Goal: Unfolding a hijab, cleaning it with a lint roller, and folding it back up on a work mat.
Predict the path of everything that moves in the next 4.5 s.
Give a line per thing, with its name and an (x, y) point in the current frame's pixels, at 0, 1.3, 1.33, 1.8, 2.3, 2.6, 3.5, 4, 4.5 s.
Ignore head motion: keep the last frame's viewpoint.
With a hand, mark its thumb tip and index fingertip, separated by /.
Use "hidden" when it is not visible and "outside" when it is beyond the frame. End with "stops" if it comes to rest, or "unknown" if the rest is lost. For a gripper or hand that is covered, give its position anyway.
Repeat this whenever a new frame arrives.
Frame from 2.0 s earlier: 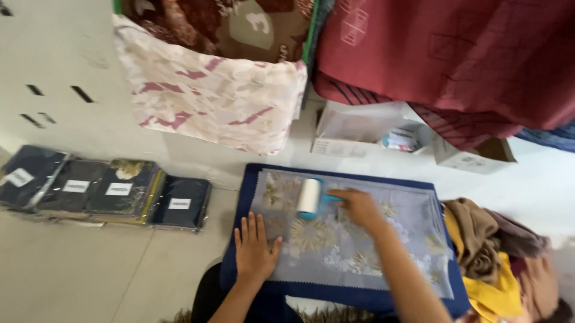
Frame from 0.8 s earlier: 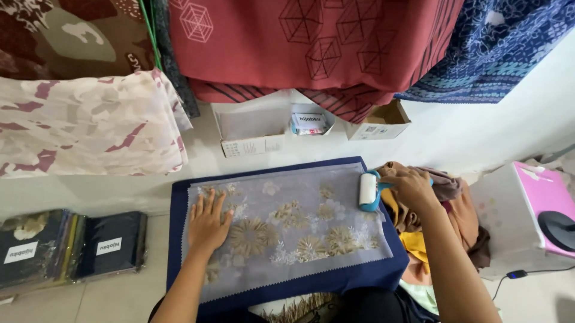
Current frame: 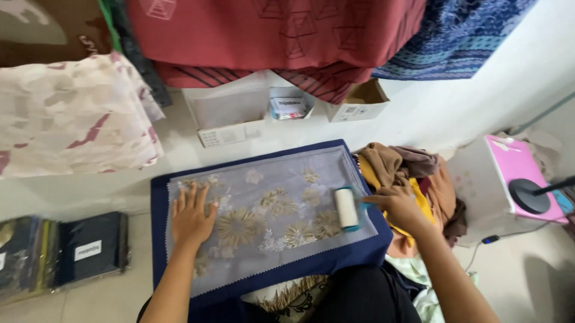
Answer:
lint roller with blue handle: (356, 207) (378, 108) stops
grey floral hijab: (265, 218) (265, 218) (265, 218) (265, 218) (267, 203) (267, 202) (278, 233) (283, 224) (277, 228)
left hand: (215, 204)/(206, 189) (206, 210)/(198, 193) (204, 212)/(198, 197) (180, 299)/(182, 279) (184, 302)/(181, 275) (174, 284)/(176, 273) (170, 282)/(165, 284) (206, 244)/(196, 239) (199, 253)/(194, 246)
right hand: (377, 207)/(362, 202) (408, 151)/(408, 147) (408, 167)/(406, 168) (376, 225)/(367, 221) (365, 195)/(364, 193) (360, 194)/(362, 191) (406, 229)/(408, 222) (371, 207)/(362, 202) (360, 200)/(357, 195)

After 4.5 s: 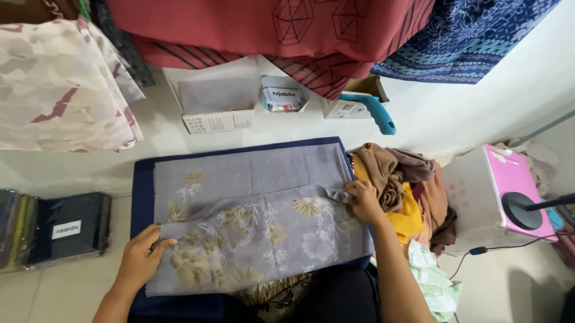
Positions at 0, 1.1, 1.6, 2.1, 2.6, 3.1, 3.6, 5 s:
grey floral hijab: (259, 224) (257, 221) (248, 216) (247, 206) (242, 212) (249, 211) (252, 212) (254, 215)
left hand: (174, 245)/(170, 236) (166, 205)/(157, 214) (164, 192)/(151, 190) (158, 192)/(146, 199) (156, 199)/(143, 195) (154, 193)/(150, 194) (158, 197)/(158, 192) (165, 192)/(161, 194)
right hand: (349, 203)/(346, 197) (346, 187)/(350, 187) (337, 167)/(340, 168) (344, 160)/(346, 164) (337, 166)/(343, 165) (343, 167)/(347, 169) stops

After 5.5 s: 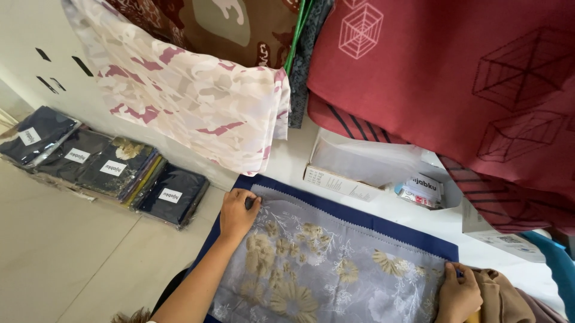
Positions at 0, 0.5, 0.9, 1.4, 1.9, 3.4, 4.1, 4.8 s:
grey floral hijab: (329, 273) (327, 272) (326, 271) (326, 271) (326, 270) (321, 269) (313, 276) (315, 277)
left hand: (257, 201)/(254, 201) (256, 200)/(257, 196) (256, 199)/(257, 193) (256, 199)/(257, 192) (256, 199)/(257, 192) (248, 190)/(250, 191) (246, 186)/(247, 182) (245, 190)/(247, 187)
right hand: (451, 266)/(453, 269) (449, 266)/(450, 270) (449, 266)/(449, 269) (449, 265)/(449, 268) (449, 265)/(450, 268) (446, 265)/(444, 269) (438, 264)/(444, 266) (445, 273)/(445, 267)

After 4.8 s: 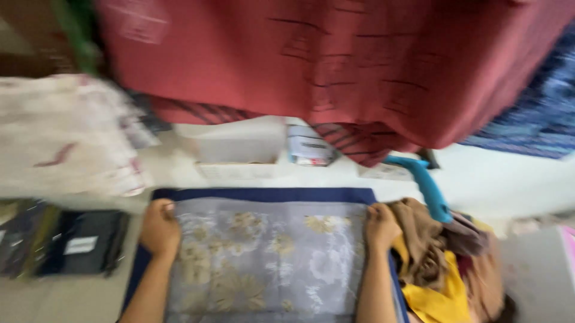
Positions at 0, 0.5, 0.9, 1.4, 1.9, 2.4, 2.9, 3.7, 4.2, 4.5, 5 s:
grey floral hijab: (267, 265) (282, 257) (282, 257) (281, 253) (295, 257) outside outside (271, 254) (271, 251) (271, 264) (271, 264)
left hand: (168, 210)/(169, 206) (171, 220)/(171, 218) (172, 223)/(172, 221) (161, 218)/(163, 213) (29, 241)/(40, 229) unknown
right hand: (374, 213)/(373, 208) (381, 212)/(381, 211) (380, 211)/(380, 210) (391, 217)/(389, 216) (545, 262)/(535, 260) outside outside (394, 197)/(394, 199) (365, 193)/(375, 195) (265, 246)/(267, 227) (335, 229)/(341, 217)

